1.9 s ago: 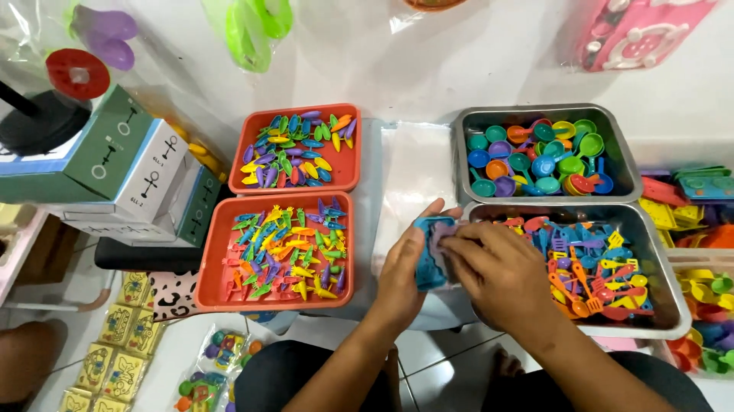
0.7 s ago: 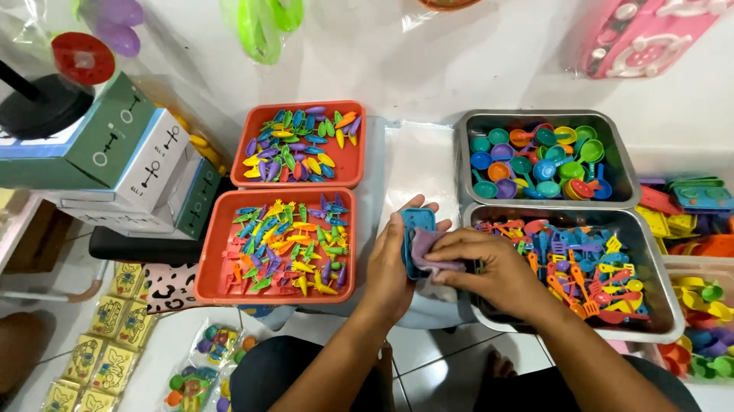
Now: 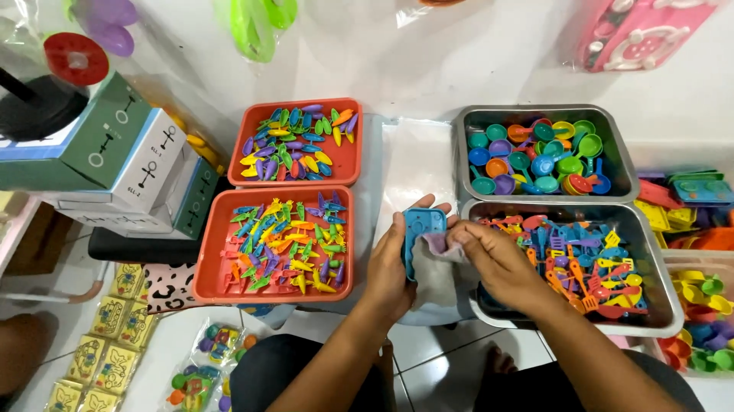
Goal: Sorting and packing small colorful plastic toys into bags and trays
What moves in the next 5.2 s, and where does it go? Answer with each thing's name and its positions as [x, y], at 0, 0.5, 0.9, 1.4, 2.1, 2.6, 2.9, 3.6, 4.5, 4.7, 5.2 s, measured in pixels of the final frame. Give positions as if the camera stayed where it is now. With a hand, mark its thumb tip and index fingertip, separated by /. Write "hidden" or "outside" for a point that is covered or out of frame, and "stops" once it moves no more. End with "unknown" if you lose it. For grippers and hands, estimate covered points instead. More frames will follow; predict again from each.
small blue toy stove: [422, 240] [424, 242] [390, 225] [428, 244] [434, 249] [437, 251] [436, 242] [429, 247] [429, 244] [412, 233] [427, 237]
purple and grey cleaning cloth: [439, 259] [439, 270] [485, 221] [458, 226] [460, 229] [463, 232] [460, 276] [465, 254] [451, 256] [440, 270] [437, 283]
left hand: [396, 216]/[429, 201] [396, 218]/[430, 204] [365, 210]/[385, 183] [407, 224]/[431, 196] [414, 224]/[441, 202] [424, 230]/[442, 202] [423, 232]/[438, 195] [413, 221]/[434, 198] [412, 218]/[438, 200] [386, 213]/[416, 191] [402, 219]/[433, 198]
right hand: [462, 238]/[443, 255] [435, 266]/[439, 244] [490, 219]/[504, 207] [439, 252]/[431, 245] [435, 258]/[433, 253] [445, 246]/[441, 240] [454, 238]/[443, 228] [460, 233]/[455, 224] [443, 238]/[443, 237] [432, 261]/[429, 259] [425, 264]/[425, 264]

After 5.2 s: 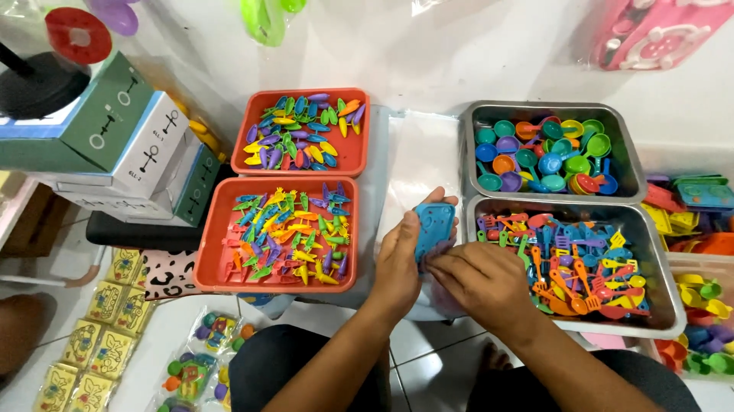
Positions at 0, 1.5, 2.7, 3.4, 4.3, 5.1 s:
small blue toy stove: [434, 232] [442, 232] [436, 240] [418, 231] [429, 245] [406, 234]
purple and grey cleaning cloth: [443, 278] [447, 290] [454, 263] [490, 242] [501, 287] [503, 243]
left hand: [409, 213]/[440, 193] [421, 219]/[449, 195] [418, 219]/[441, 199] [417, 207]/[392, 189] [469, 274]/[464, 229] [379, 198]/[414, 192]
right hand: [431, 259]/[431, 259] [435, 251]/[438, 244] [450, 238]/[451, 234] [493, 215]/[487, 204] [486, 256]/[478, 207] [483, 229]/[497, 215]

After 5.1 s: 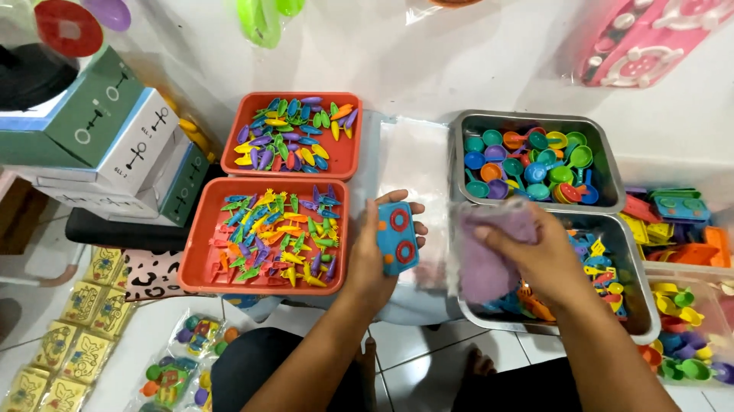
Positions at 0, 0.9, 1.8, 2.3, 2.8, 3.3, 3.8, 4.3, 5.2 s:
small blue toy stove: [397, 237] hidden [409, 248] [403, 228] [414, 238] [422, 242] [411, 234] [391, 225] [389, 222]
purple and grey cleaning cloth: [491, 247] [413, 233] [427, 231] [414, 249] [438, 243] [445, 237] [429, 246] [409, 251] [402, 243]
left hand: [371, 200]/[405, 196] [390, 224]/[406, 190] [402, 238]/[417, 194] [385, 224]/[407, 183] [408, 262]/[420, 191] [426, 257]/[430, 197] [406, 255]/[408, 189] [366, 220]/[390, 182] [364, 214]/[394, 185]
right hand: [472, 234]/[485, 220] [406, 282]/[402, 233] [433, 258]/[422, 229] [427, 268]/[417, 245] [436, 258]/[426, 237] [448, 247]/[437, 227] [426, 259]/[413, 250] [409, 282]/[404, 265] [398, 286]/[399, 255]

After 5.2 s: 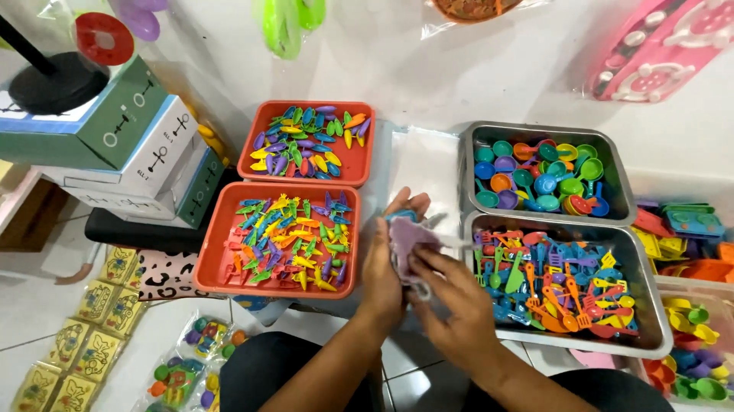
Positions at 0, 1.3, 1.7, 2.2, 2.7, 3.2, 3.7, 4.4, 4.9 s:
small blue toy stove: [400, 229] [426, 240] hidden hidden hidden [387, 243] [403, 244] [430, 253] [462, 226]
purple and grey cleaning cloth: [413, 250] [445, 250] [448, 242] [451, 238] [431, 245] [424, 253] [431, 250] [455, 251] [500, 219]
left hand: [377, 220]/[406, 192] [396, 237]/[448, 212] [425, 247]/[452, 251] [451, 250]/[434, 239] [384, 220]/[429, 212] [347, 213]/[394, 202] [372, 206]/[417, 204] [423, 228]/[430, 213] [458, 210]/[465, 178]
right hand: [409, 292]/[410, 261] [439, 271]/[429, 263] [449, 257]/[445, 248] [445, 257]/[443, 249] [422, 275]/[419, 270] [419, 277]/[423, 283] [431, 265]/[427, 259] [453, 251]/[461, 235] [501, 226]/[503, 197]

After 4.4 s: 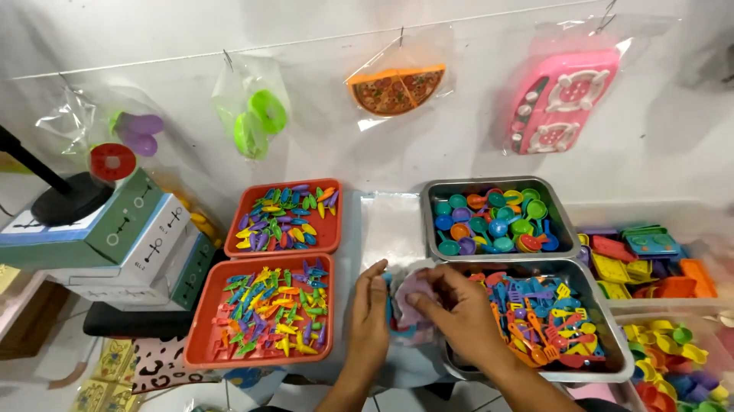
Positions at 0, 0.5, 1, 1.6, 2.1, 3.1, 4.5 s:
small blue toy stove: [391, 302] [414, 274] [408, 281] [409, 267] [399, 261] [411, 269] [407, 268]
purple and grey cleaning cloth: [414, 298] [441, 264] [429, 266] [438, 256] [430, 261] [447, 269] [419, 266]
left hand: [381, 280]/[389, 266] [410, 261]/[412, 233] [421, 301]/[408, 243] [421, 284]/[412, 249] [416, 275]/[408, 265] [422, 280]/[408, 277] [390, 261]/[408, 269]
right hand: [412, 297]/[417, 282] [443, 270]/[440, 245] [436, 269]/[430, 249] [447, 264]/[445, 246] [428, 274]/[428, 246] [443, 273]/[449, 256] [416, 283]/[412, 269]

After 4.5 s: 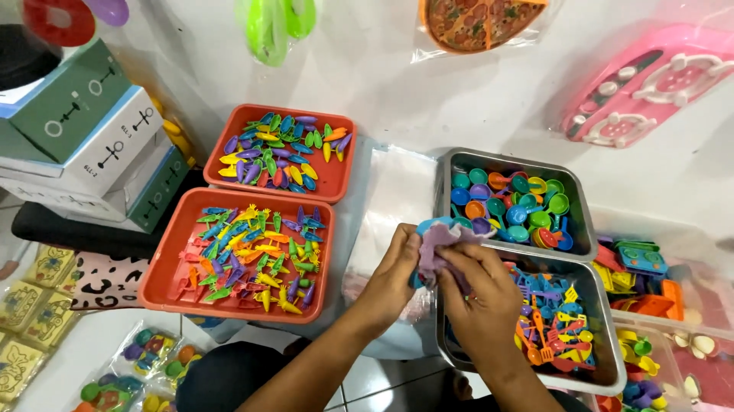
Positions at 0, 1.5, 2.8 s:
small blue toy stove: [427, 246] [383, 240] [383, 240]
purple and grey cleaning cloth: [445, 247] [465, 267] [429, 284]
left hand: [412, 235]/[428, 247] [445, 256]/[446, 226] [425, 246]/[415, 254]
right hand: [437, 266]/[436, 250] [469, 251]/[472, 244] [444, 293]/[441, 286]

